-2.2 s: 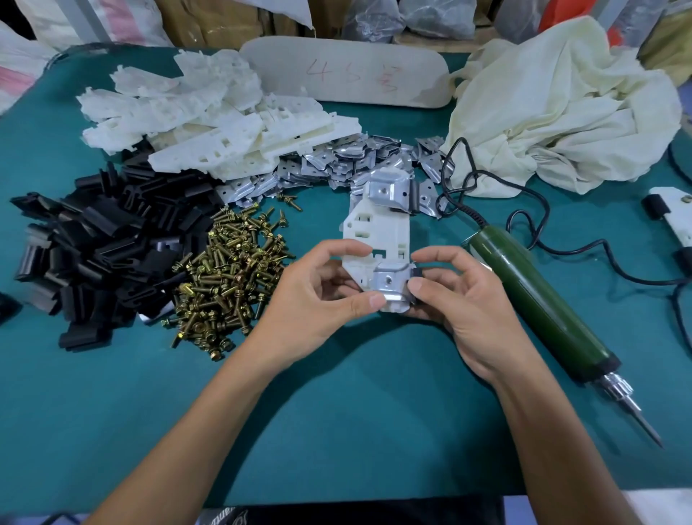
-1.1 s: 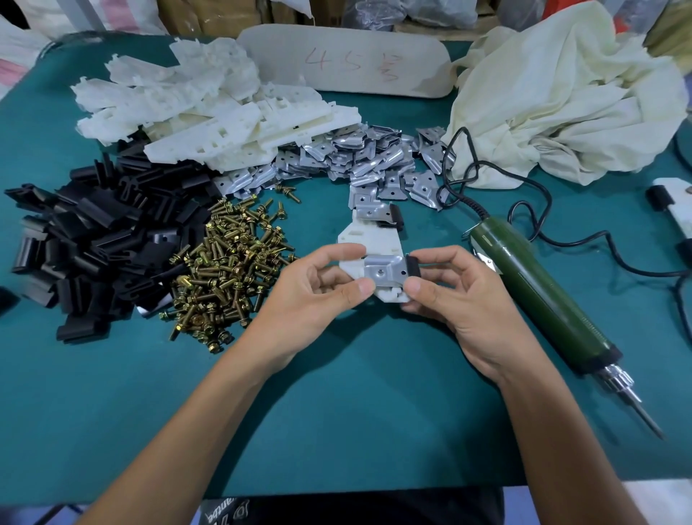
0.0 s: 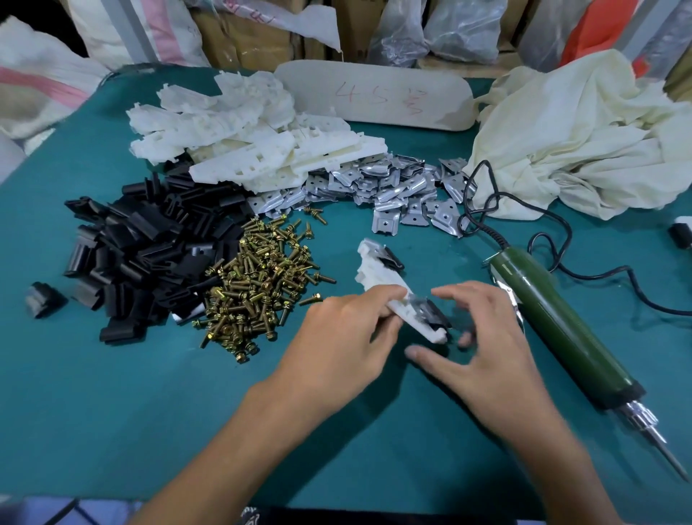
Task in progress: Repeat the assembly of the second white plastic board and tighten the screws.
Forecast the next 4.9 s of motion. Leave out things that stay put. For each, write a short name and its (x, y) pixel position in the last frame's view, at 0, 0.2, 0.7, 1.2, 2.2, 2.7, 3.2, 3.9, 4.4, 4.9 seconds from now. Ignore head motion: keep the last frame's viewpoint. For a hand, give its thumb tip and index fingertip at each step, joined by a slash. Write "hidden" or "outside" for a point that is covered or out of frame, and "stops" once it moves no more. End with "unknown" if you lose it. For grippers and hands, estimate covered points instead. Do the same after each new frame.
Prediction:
white plastic board with clips and brackets: (398, 290) (408, 293) (433, 309) (401, 307) (401, 307) (401, 307) (401, 307) (407, 304) stops
brass screw: hidden hidden hidden hidden (426, 271) (453, 302) (449, 298) (450, 299) (451, 301) (453, 306)
left hand: (398, 315)/(407, 286) (411, 332)/(413, 281) (429, 290)/(431, 266) (251, 239)/(253, 222) (334, 294)/(337, 276) (325, 282)/(335, 274) (363, 287)/(381, 276) (365, 302)/(383, 278) (365, 303)/(380, 275) (384, 308)/(384, 262)
right hand: (406, 355)/(427, 296) (443, 335)/(443, 311) (470, 316)/(475, 293) (371, 281)/(363, 264) (438, 270)/(435, 257) (462, 298)/(455, 283) (451, 305)/(442, 289) (445, 307)/(445, 293) (444, 307)/(448, 299) (459, 307)/(461, 282)

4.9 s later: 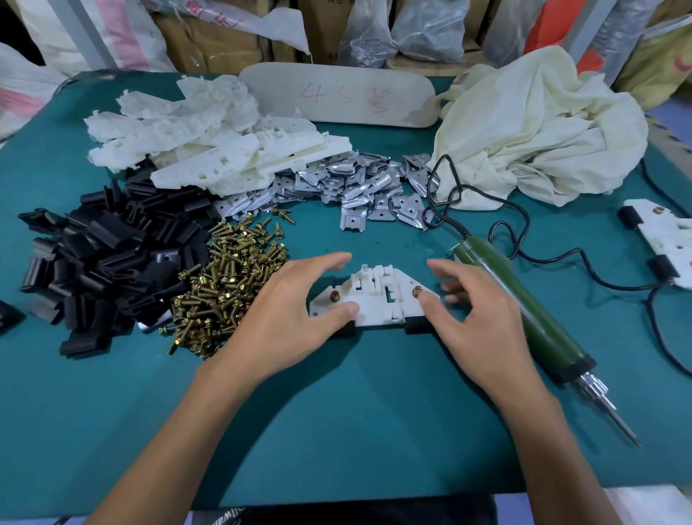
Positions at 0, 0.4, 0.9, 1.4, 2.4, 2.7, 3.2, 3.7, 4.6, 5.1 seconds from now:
white plastic board with clips and brackets: (375, 299) (384, 297) (386, 304) (387, 304) (389, 305) (388, 305) (389, 304) (388, 304) (391, 306) (380, 324)
green electric screwdriver: (528, 311) (521, 313) (606, 224) (551, 150) (497, 136) (474, 132) (503, 136) (503, 142) (507, 138) (578, 128)
brass screw: (417, 291) (417, 291) (417, 291) (417, 291) (417, 291) (417, 291) (417, 291) (417, 291) (417, 291) (392, 357)
brass screw: (335, 296) hidden hidden hidden hidden hidden hidden hidden hidden (355, 283)
left hand: (351, 303)/(349, 257) (398, 307)/(370, 285) (400, 335)/(375, 260) (401, 337)/(379, 266) (399, 336)/(380, 265) (400, 336)/(379, 265) (399, 336)/(380, 265) (402, 335)/(379, 262) (407, 332)/(376, 272) (348, 283)/(340, 286)
right hand: (424, 296)/(425, 272) (493, 309)/(521, 301) (620, 208)/(557, 224) (490, 147)/(494, 160) (414, 164)/(419, 191) (399, 173)/(412, 191) (421, 171)/(433, 197) (426, 181)/(432, 200) (435, 148)/(441, 176) (505, 120)/(498, 172)

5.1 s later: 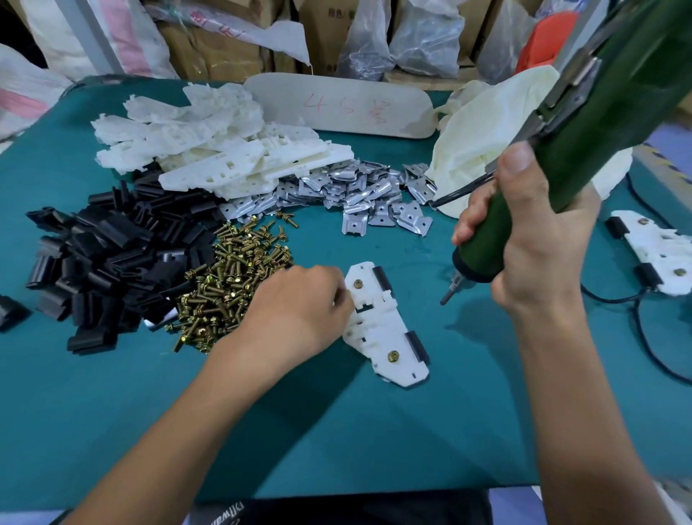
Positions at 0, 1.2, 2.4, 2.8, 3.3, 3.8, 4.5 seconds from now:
white plastic board with clips and brackets: (381, 324) (388, 308) stops
green electric screwdriver: (568, 141) (527, 141) (515, 144) (511, 144) (509, 143) (548, 153) (494, 296)
brass screw: (358, 284) (419, 296) stops
left hand: (351, 284)/(342, 287) (419, 338)/(380, 285) (418, 335)/(378, 284) (418, 333)/(375, 283) (417, 334)/(376, 283) (415, 339)/(382, 284) (418, 340)/(383, 274)
right hand: (503, 133)/(496, 179) (440, 161)/(457, 183) (442, 186)/(451, 204) (425, 163)/(445, 191) (431, 171)/(445, 197) (530, 140)/(485, 166) (456, 283)/(488, 301)

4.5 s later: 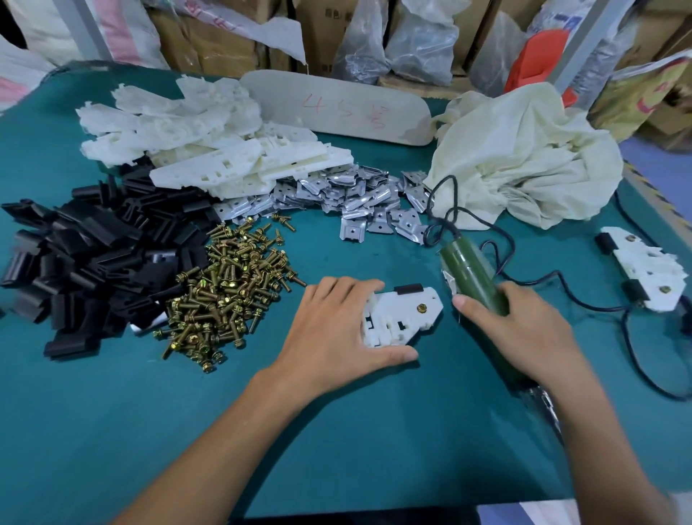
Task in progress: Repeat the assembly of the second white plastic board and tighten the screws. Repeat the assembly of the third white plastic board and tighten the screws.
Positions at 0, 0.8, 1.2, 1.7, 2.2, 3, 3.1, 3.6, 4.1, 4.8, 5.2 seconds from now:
white plastic board with clips and brackets: (387, 317) (430, 293) (664, 248) (628, 263) (653, 254) stops
white plastic board: (206, 167) (206, 167) (206, 167) (206, 167) (206, 167) (212, 151) (212, 148) (328, 239) (340, 254) (372, 326) (368, 331)
brass screw: hidden (410, 330) hidden hidden hidden (661, 281) stops
brass screw: (422, 308) (440, 246) (650, 205) (615, 231) (622, 228) stops
left hand: (419, 352)/(383, 282) (395, 313)/(376, 264) (396, 315)/(384, 286) (386, 310)/(381, 292) (357, 256)/(355, 242) (198, 165)/(196, 147) (190, 152)/(184, 140) (288, 215)/(313, 250) (332, 285)/(338, 260) (322, 331)/(355, 312) (261, 239)/(248, 268)
right hand: (455, 294)/(486, 313) (417, 299)/(436, 286) (659, 225)/(684, 213) (627, 254)/(651, 240) (393, 276)/(397, 260) (384, 283)/(383, 277) (384, 282)/(383, 277) (385, 282)/(384, 275) (388, 278)/(384, 276) (390, 277)/(388, 271) (388, 279)/(391, 277)

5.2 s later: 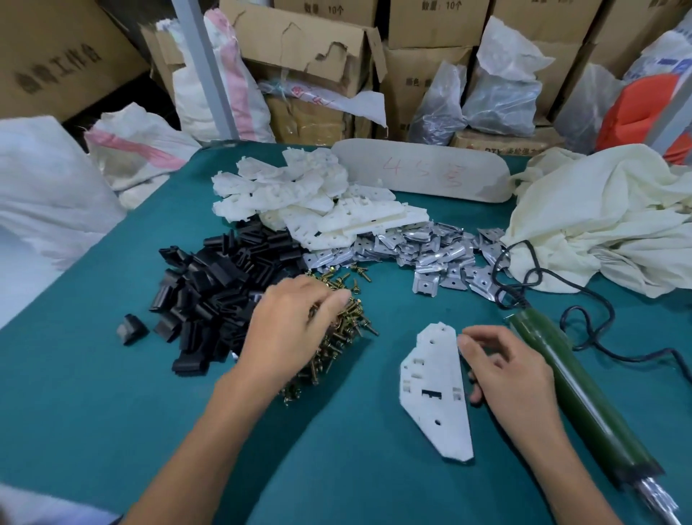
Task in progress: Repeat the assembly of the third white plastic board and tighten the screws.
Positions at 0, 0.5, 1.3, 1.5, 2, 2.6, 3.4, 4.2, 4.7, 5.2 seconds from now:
white plastic board: (437, 390) (437, 390) (437, 390) (437, 390) (437, 390) (444, 387) (446, 379) stops
black plastic clip: hidden hidden (329, 238) (444, 311) (471, 342) (471, 334) (474, 341) (464, 333) (471, 337) (458, 333)
left hand: (344, 290)/(330, 315) (289, 263)/(299, 237) (340, 247)/(329, 236) (452, 318)/(441, 308) (470, 355)/(464, 330) (461, 357)/(422, 323) (464, 365)/(447, 312) (459, 350)/(446, 316) (462, 352)/(447, 314) (465, 352)/(451, 314)
right hand: (460, 337)/(463, 336) (463, 333)/(461, 350) (466, 332)/(461, 339) (474, 328)/(462, 318) (478, 341)/(458, 321) (479, 329)/(475, 312) (479, 333)/(470, 321) (480, 326)/(470, 320) (474, 326)/(463, 312) (465, 328)/(471, 315)

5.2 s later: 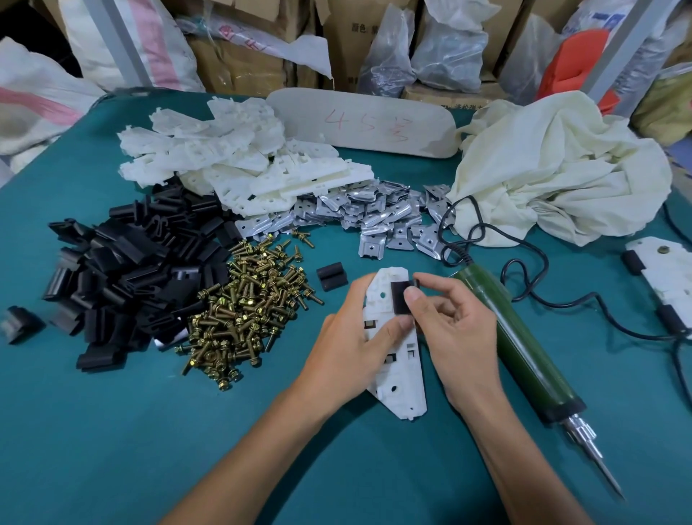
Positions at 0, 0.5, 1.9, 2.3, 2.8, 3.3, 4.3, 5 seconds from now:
white plastic board: (394, 344) (394, 347) (381, 328) (379, 296) (377, 301) (383, 312) (383, 352) (383, 352)
black plastic clip: (403, 297) (406, 299) (399, 279) (386, 251) (386, 256) (398, 268) (405, 309) (405, 309)
black plastic clip: (332, 276) (332, 276) (407, 244) (425, 333) (411, 336) (405, 353) (410, 388) (410, 388)
silver metal bracket: hidden hidden hidden hidden hidden hidden (374, 241) (345, 256)
left hand: (409, 315)/(396, 277) (407, 314)/(394, 284) (398, 297)/(382, 274) (391, 268)/(371, 253) (389, 270)/(370, 256) (398, 285)/(380, 271) (384, 248)/(359, 228) (372, 262)/(314, 244)
right hand: (410, 291)/(416, 276) (406, 274)/(412, 263) (416, 239)/(398, 223) (436, 320)/(425, 304) (415, 328)/(411, 313) (415, 327)/(413, 327) (419, 284)/(412, 289) (421, 283)/(415, 288)

